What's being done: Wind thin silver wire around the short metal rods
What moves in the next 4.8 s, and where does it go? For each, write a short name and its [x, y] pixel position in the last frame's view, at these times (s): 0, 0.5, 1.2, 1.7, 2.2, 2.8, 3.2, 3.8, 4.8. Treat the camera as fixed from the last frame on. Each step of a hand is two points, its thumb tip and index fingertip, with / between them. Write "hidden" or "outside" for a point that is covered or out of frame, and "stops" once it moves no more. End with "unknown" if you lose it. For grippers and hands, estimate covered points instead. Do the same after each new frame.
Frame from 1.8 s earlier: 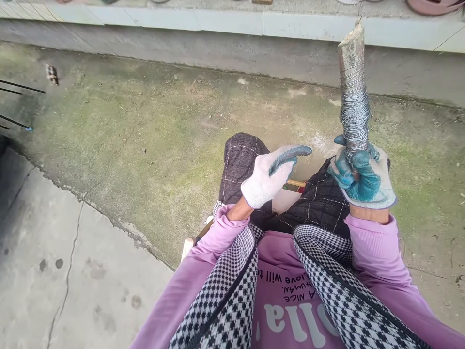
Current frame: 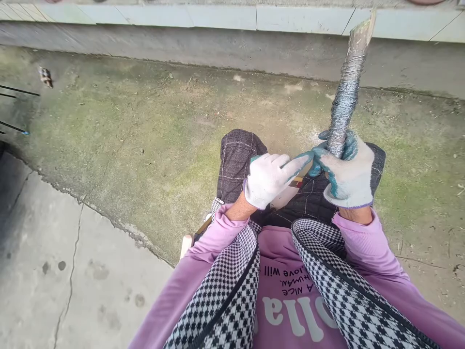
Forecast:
thick rod with large silver wire coil: [347, 97] [345, 99] [344, 98] [332, 114] [310, 133] [301, 159] [306, 143] [312, 121] [310, 126]
thin rod with a little silver wire: hidden hidden hidden [284, 160] [281, 161] [277, 162] [275, 162] [280, 162] [275, 167]
left hand: [292, 166]/[302, 158] [298, 174]/[303, 171] [295, 151]/[292, 152] [289, 139]/[291, 135] [289, 144]/[290, 143] [288, 151]/[289, 150] [286, 143]/[287, 146] [294, 137]/[297, 139] [293, 143]/[298, 144]
right hand: [308, 147]/[323, 139] [306, 150]/[319, 142] [325, 134]/[332, 128] [329, 141]/[326, 142] [311, 152]/[317, 150] [314, 175]/[320, 169] unknown

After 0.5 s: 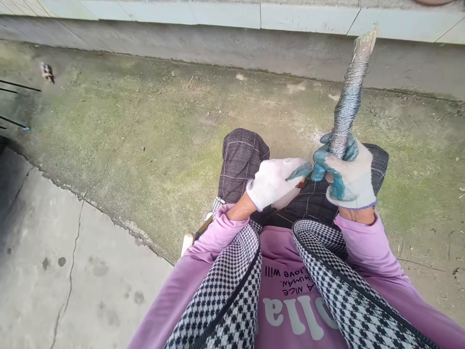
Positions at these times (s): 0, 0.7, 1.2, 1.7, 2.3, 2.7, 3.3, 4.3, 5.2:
thick rod with large silver wire coil: [349, 100] [348, 99] [335, 115] [312, 134] [303, 159] [308, 143] [314, 122] [312, 127] [310, 137]
thin rod with a little silver wire: hidden hidden [285, 160] [282, 161] [278, 162] [276, 162] [281, 162] [276, 167] hidden
left hand: [299, 174]/[304, 171] [298, 151]/[294, 152] [291, 139]/[293, 136] [291, 144]/[292, 143] [290, 151]/[290, 150] [288, 143]/[289, 146] [296, 137]/[299, 139] [295, 143]/[300, 145] [295, 141]/[294, 144]
right hand: [309, 151]/[322, 142] [328, 134]/[335, 129] [331, 142]/[328, 143] [313, 153]/[319, 151] [316, 176]/[322, 170] unknown

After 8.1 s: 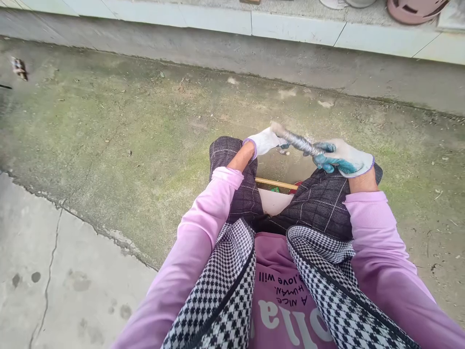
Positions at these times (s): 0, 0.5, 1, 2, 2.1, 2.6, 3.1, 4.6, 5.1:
thick rod with large silver wire coil: [300, 143] [299, 140] [292, 160] [293, 156] [292, 156] [303, 129] hidden [304, 125] [294, 157]
thin rod with a little silver wire: [286, 152] hidden hidden [267, 157] [266, 156] hidden hidden [273, 165] [273, 160]
left hand: [287, 146]/[284, 147] [283, 149]/[290, 151] [282, 146]/[282, 148] [275, 142]/[276, 147] [276, 143]/[277, 147] [285, 151]/[288, 150] [279, 149]/[279, 149] [287, 153]/[292, 150] [285, 148]/[285, 147]
right hand: [307, 162]/[310, 156] [304, 155]/[310, 153] [304, 175]/[311, 169] [305, 166]/[311, 166] [305, 166]/[310, 166] [303, 150]/[308, 148] unknown

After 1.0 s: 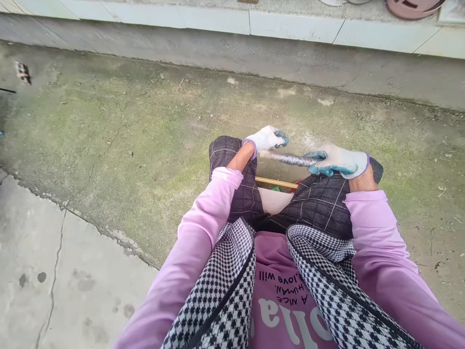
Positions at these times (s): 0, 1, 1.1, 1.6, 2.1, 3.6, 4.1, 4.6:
thick rod with large silver wire coil: [291, 159] [292, 155] [292, 155] [301, 127] hidden [303, 124] [293, 156] [298, 150]
thin rod with a little silver wire: hidden [267, 156] [265, 155] hidden hidden [273, 165] [273, 159] [268, 163]
left hand: [282, 144]/[281, 146] [274, 141]/[276, 146] [275, 142]/[276, 146] [285, 149]/[287, 149] [278, 148]/[279, 148] [287, 151]/[291, 148] [284, 147]/[285, 146] [281, 154]/[284, 153]
right hand: [303, 174]/[310, 167] [305, 165]/[310, 165] [304, 165]/[310, 164] [302, 149]/[307, 147] unknown

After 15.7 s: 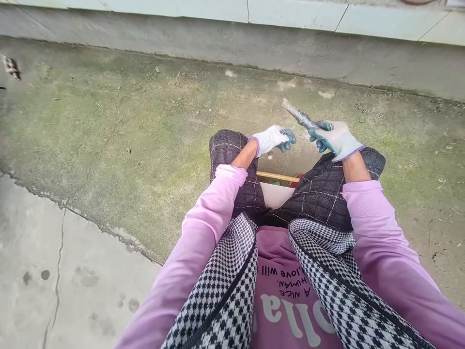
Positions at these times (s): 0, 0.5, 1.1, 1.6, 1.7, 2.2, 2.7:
thick rod with large silver wire coil: [303, 119] [310, 110] [289, 160] [302, 117] [303, 114] [326, 102] [318, 107]
thin rod with a little silver wire: [270, 156] [269, 153] [268, 154] [282, 154] [286, 148] [280, 138] [270, 136]
left hand: [292, 142]/[294, 142] [291, 144]/[294, 143] [279, 147]/[281, 147] [300, 132]/[296, 138] [300, 129]/[297, 139] [303, 112]/[301, 120] [294, 115]/[291, 115]
right hand: [304, 133]/[307, 136] [307, 124]/[308, 126] [300, 166]/[306, 164] [299, 133]/[307, 132] [301, 132]/[308, 130] [315, 114]/[321, 118] [309, 120]/[315, 122]

